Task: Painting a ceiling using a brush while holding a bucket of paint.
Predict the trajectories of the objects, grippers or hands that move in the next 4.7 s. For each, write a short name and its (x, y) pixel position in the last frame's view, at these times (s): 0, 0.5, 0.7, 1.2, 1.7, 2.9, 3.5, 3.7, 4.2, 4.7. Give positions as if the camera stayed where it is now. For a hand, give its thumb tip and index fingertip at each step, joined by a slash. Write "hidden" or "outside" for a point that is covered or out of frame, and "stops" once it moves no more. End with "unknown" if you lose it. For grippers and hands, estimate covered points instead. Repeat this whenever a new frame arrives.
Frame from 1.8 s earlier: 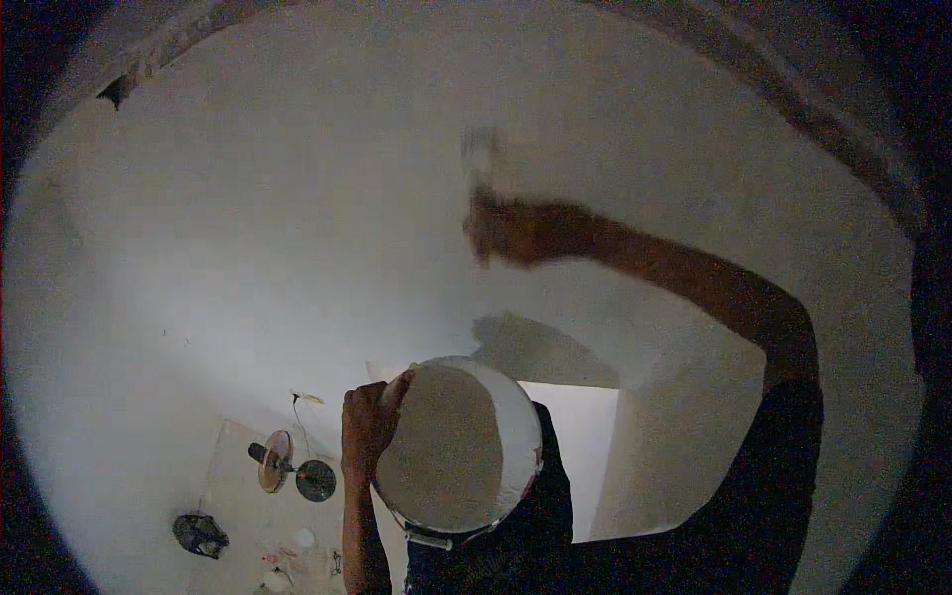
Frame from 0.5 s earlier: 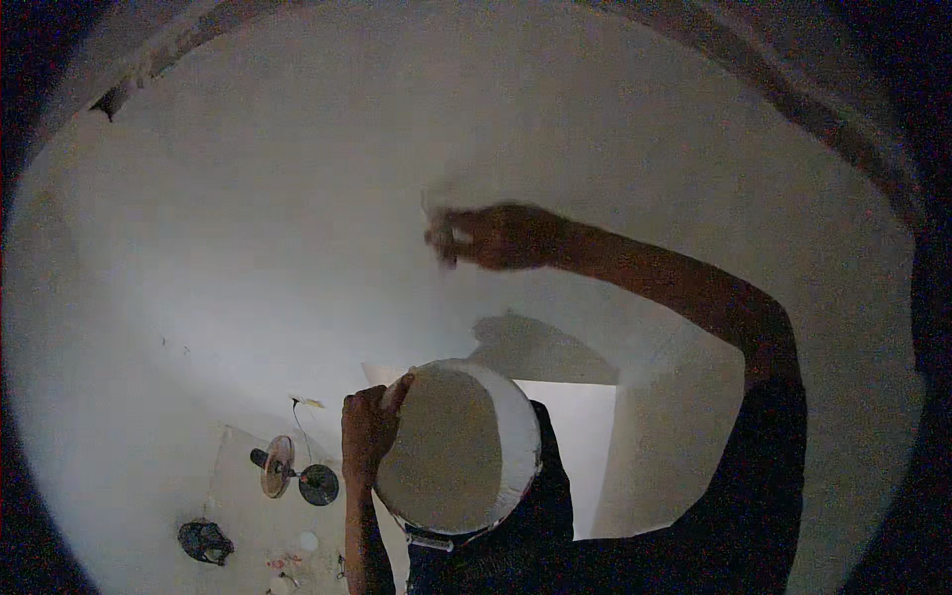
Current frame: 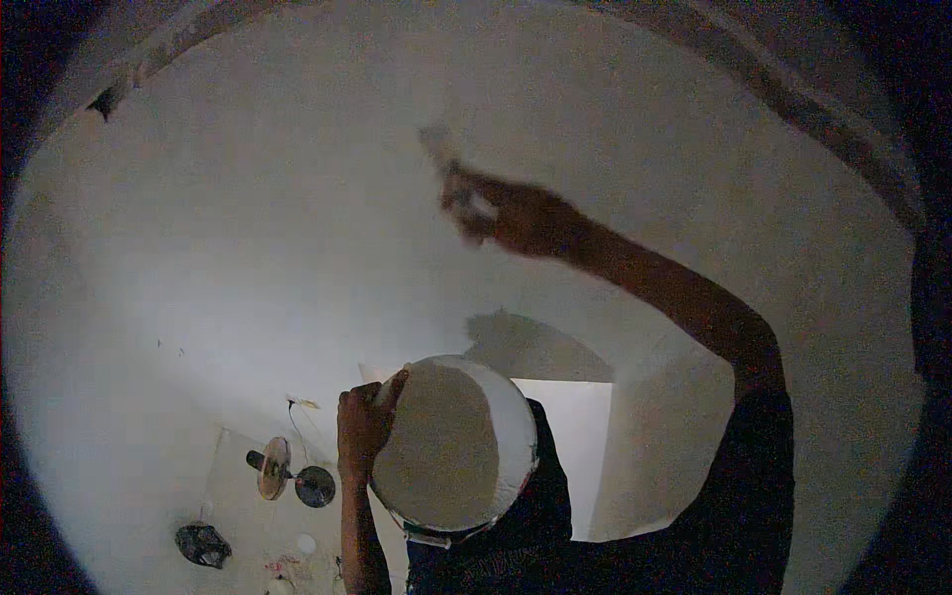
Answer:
paint-covered paintbrush: (452, 178) (485, 172) (485, 304) (487, 289) (473, 172) (488, 266) (523, 313) (554, 315) (494, 438) (469, 428)
left hand: (391, 396)/(397, 373) (384, 403)/(398, 372) (391, 399)/(406, 367) (396, 391)/(380, 398) (402, 390)/(386, 392) (389, 404)/(394, 379) (396, 397)/(408, 366) (385, 399)/(396, 371) stops
right hand: (456, 227)/(449, 206) (490, 261)/(468, 247) (505, 331)/(493, 313) (483, 302)/(468, 285) (479, 222)/(458, 214) (511, 292)/(490, 285) (531, 340)/(515, 327) (547, 338)/(549, 317) (503, 429)/(509, 420) (467, 425)/(475, 417)

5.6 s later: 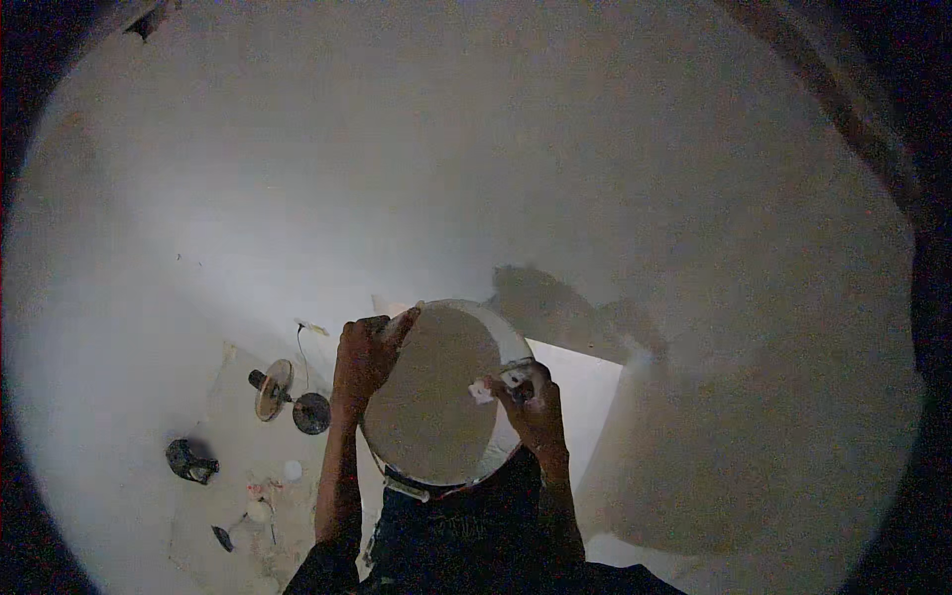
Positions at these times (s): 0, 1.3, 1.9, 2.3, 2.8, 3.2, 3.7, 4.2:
paint-covered paintbrush: (501, 384) (511, 302) (546, 276) (524, 328) (495, 286) (493, 283) (516, 261) (563, 248)
right hand: (496, 380)/(510, 376) (522, 297)/(520, 280) (558, 276)/(556, 256) (540, 325)/(533, 315) (505, 278)/(504, 260) (507, 272)/(506, 258) (536, 252)/(538, 235) (577, 259)/(576, 233)

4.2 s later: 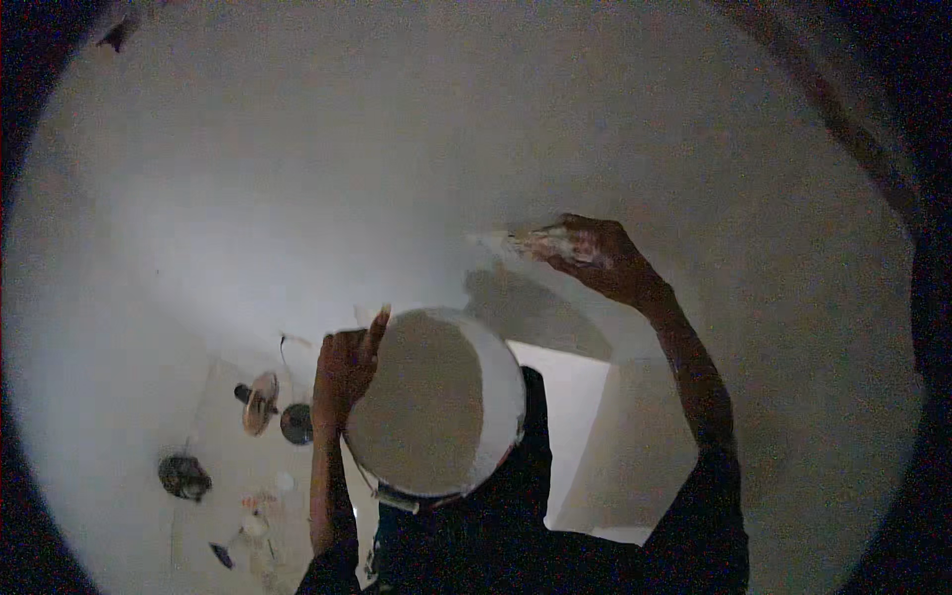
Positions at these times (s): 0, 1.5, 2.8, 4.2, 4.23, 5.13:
paint-covered paintbrush: (533, 242) (543, 171) (538, 22) (568, 32) (555, 76) (547, 120)
right hand: (548, 253)/(545, 225) (569, 180)/(536, 160) (567, 64)/(548, 40) (596, 73)/(577, 48) (584, 114)/(560, 90) (573, 161)/(555, 127)

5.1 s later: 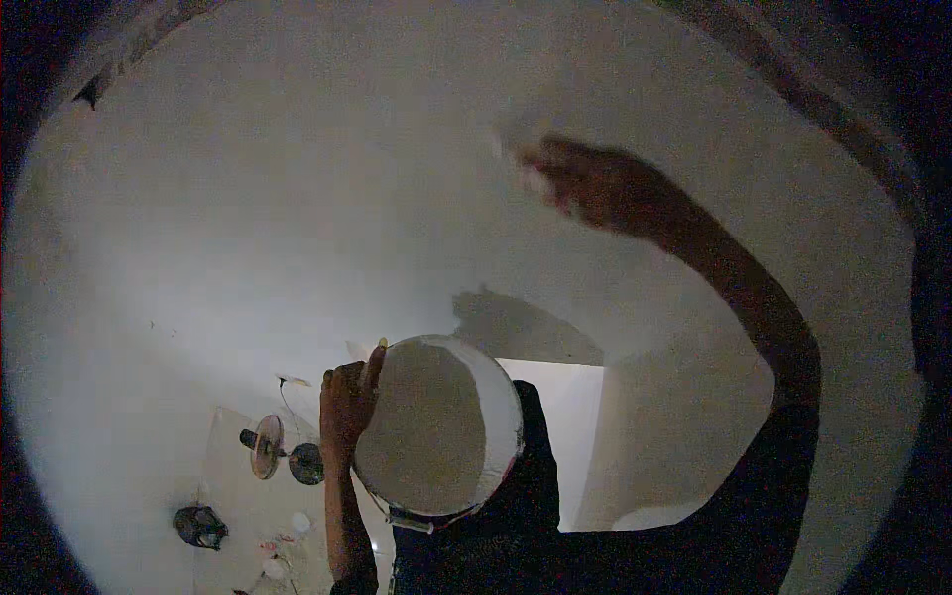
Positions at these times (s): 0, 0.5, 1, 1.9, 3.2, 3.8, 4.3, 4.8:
white paint bucket: (437, 425) (439, 426) (436, 428) (436, 417) (437, 376) (453, 364) (439, 370) (415, 384)
paint-covered paintbrush: (524, 164) (495, 264) (465, 231) (488, 380) (494, 363) (504, 356) (481, 360) (442, 380)
left hand: (366, 381)/(376, 344) (370, 383)/(379, 345) (366, 383)/(379, 345) (368, 384)/(373, 340) (373, 367)/(376, 347) (405, 349)/(392, 369) (382, 367)/(376, 395) (353, 382)/(348, 404)
right hand: (550, 197)/(531, 169) (505, 276)/(490, 257) (489, 236)/(467, 216) (501, 375)/(499, 373) (498, 362)/(501, 364) (504, 350)/(511, 350) (486, 354)/(487, 351) (434, 384)/(444, 385)

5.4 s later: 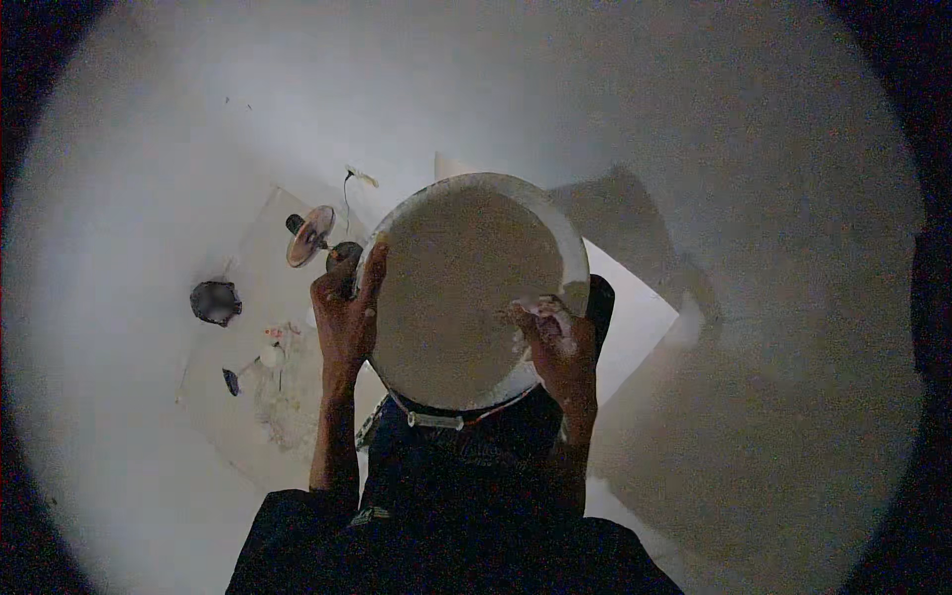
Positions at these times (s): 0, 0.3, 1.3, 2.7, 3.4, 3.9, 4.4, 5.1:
white paint bucket: (474, 292) (475, 282) (476, 286) (479, 278) (491, 284) (485, 280) (489, 274) (468, 293)
paint-covered paintbrush: (535, 315) (589, 290) (643, 245) (618, 207) (653, 226) (603, 197) (667, 166) (566, 69)
left hand: (378, 252)/(367, 284) (368, 231)/(359, 266) (367, 261)/(375, 220) (385, 239)/(382, 246) (399, 242)/(387, 260) (399, 233)/(391, 245) (396, 225)/(381, 256) (358, 273)/(344, 311)
right hand: (521, 312)/(526, 309) (606, 283)/(615, 277) (654, 248)/(668, 236) (654, 202)/(663, 188) (693, 246)/(701, 232) (641, 191)/(643, 174) (695, 169)/(703, 158) (578, 98)/(574, 65)

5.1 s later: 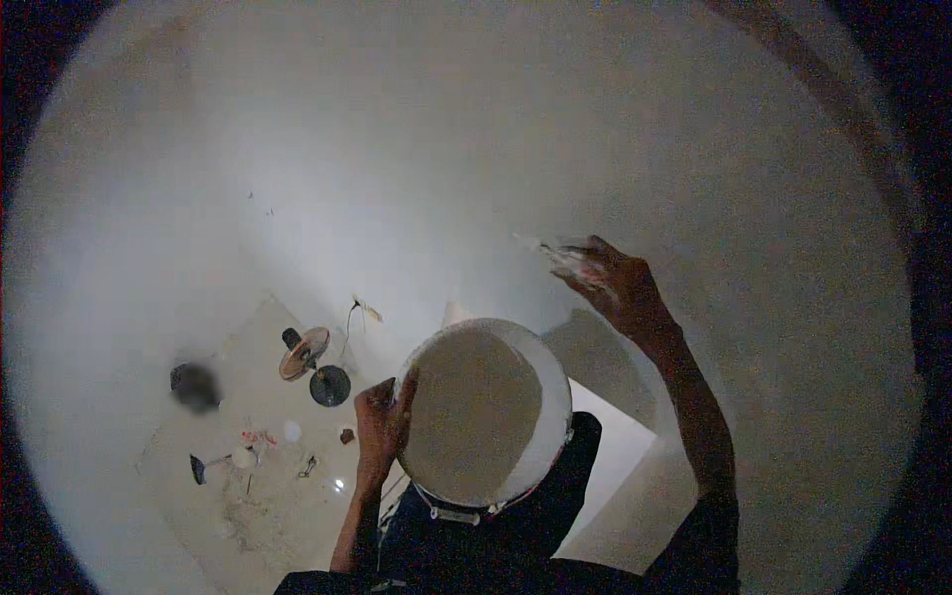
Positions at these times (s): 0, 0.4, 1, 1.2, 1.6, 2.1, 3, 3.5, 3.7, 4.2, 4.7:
white paint bucket: (482, 414) (458, 441) (455, 439) (457, 441) (447, 440) (448, 441) (444, 437) (439, 441) (441, 438) (435, 439) (432, 438)
paint-covered paintbrush: (562, 259) (448, 68) (420, 39) (452, 120) (426, 49) (427, 123) (428, 101) (399, 21) (418, 110) (409, 39) (430, 98)
left hand: (400, 388)/(379, 417) (384, 400)/(368, 428) stops
right hand: (569, 279)/(568, 256) (453, 98)/(443, 73) (430, 54)/(423, 43) (452, 146)/(453, 141) (441, 74)/(424, 59) (436, 144)/(426, 130) (425, 130)/(412, 114) (403, 48)/(397, 34) (419, 142)/(422, 129) (400, 85)/(396, 73) (425, 120)/(418, 108)

